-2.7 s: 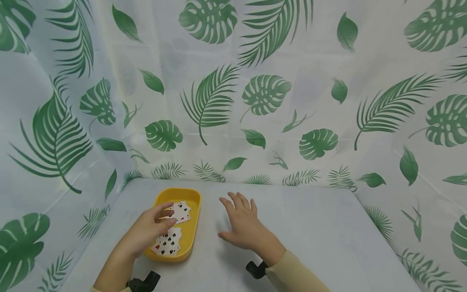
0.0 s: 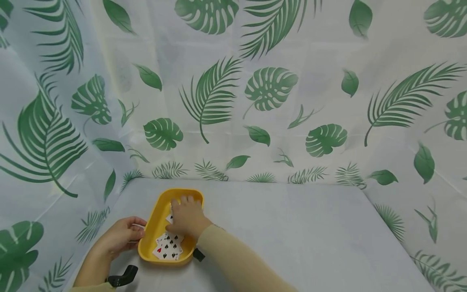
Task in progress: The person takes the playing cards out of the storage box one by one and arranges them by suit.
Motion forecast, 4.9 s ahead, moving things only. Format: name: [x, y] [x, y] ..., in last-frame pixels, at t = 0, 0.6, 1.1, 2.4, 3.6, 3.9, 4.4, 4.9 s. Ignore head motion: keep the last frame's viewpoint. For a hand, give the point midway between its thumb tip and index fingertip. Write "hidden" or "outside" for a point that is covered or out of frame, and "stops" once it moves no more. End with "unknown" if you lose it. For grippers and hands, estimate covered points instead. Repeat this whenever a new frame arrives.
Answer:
four of spades playing card: [174, 214] [175, 212] [174, 211] [198, 205] [221, 212] stops
right hand: [178, 214] [181, 213] [180, 212] [201, 203] [225, 210] [226, 214] [227, 213] [222, 207]

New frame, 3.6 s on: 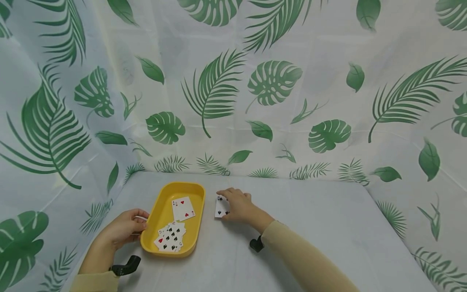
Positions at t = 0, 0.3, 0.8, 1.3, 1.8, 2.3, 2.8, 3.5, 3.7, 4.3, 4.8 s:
right hand: [227, 205] [227, 208] [228, 208] [224, 202] [205, 197] [189, 206] [179, 208] [185, 208] [185, 209] [184, 210] [180, 204]

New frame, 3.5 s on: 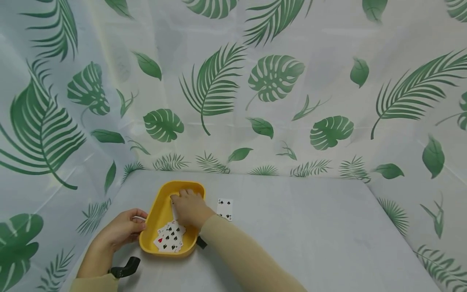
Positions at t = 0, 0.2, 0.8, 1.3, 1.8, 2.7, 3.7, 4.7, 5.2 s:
two of hearts playing card: [176, 210] [176, 211] [175, 211] [175, 208] [180, 201] [217, 203] [242, 209] stops
right hand: [184, 207] [185, 209] [183, 209] [179, 204] [185, 198] [220, 200] [246, 208] [238, 209] [212, 206]

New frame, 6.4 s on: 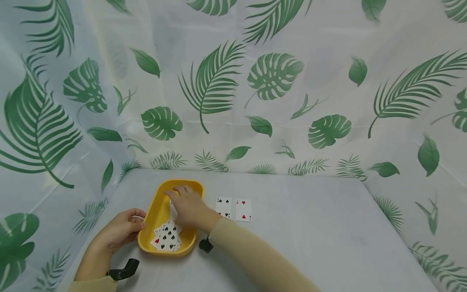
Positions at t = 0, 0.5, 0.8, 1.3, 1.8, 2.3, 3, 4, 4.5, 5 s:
ace of clubs playing card: [174, 209] [174, 210] [174, 210] [173, 211] [172, 208] [176, 201] [200, 203] [250, 207] [261, 211] [264, 212]
right hand: [178, 205] [180, 206] [181, 206] [181, 208] [179, 205] [179, 201] [203, 202] [253, 206] [265, 209] [268, 211]

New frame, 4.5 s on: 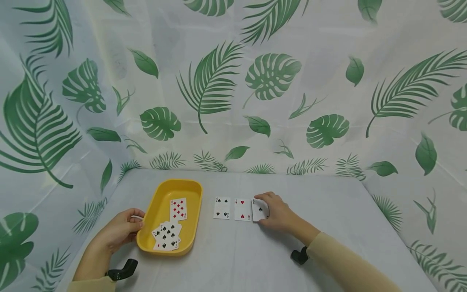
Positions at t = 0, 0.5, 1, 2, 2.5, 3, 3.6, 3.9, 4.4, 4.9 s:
nine of diamonds playing card: [178, 209] [178, 209] [178, 209] [178, 209] [178, 209] [176, 211] [175, 211] [174, 211] [175, 204] [185, 197]
right hand: [264, 209] [267, 210] [257, 203] [198, 200] [183, 207] [181, 207] [182, 208] [182, 208] [183, 202] [191, 196]

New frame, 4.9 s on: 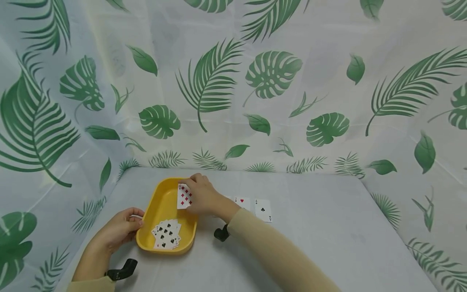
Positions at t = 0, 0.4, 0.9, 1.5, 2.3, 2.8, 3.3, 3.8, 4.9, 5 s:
nine of diamonds playing card: [185, 196] [199, 198] [225, 204] [255, 210] [281, 210] stops
right hand: [191, 195] [204, 196] [230, 202] [259, 208] [287, 208] [289, 210] [277, 207] [248, 209] [180, 219] [178, 222]

